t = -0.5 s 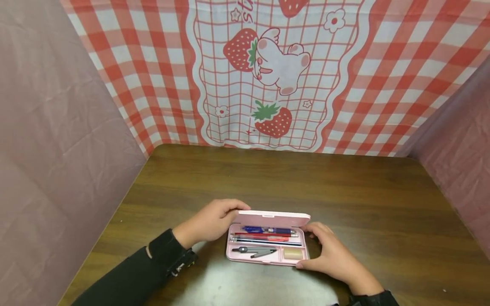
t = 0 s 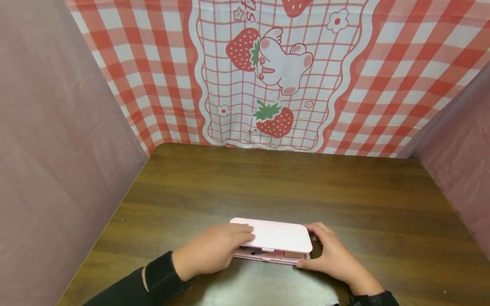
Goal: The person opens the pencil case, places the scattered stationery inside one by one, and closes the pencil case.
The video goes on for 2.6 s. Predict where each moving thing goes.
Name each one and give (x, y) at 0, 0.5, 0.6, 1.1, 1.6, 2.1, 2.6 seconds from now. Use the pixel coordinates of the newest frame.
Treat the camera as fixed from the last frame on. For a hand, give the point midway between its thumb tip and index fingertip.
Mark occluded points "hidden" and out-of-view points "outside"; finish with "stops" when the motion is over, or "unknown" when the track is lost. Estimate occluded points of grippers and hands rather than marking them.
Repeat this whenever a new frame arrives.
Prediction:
left hand: (252, 238) (253, 246) (253, 247) (267, 245) (273, 248) (269, 249) (242, 230)

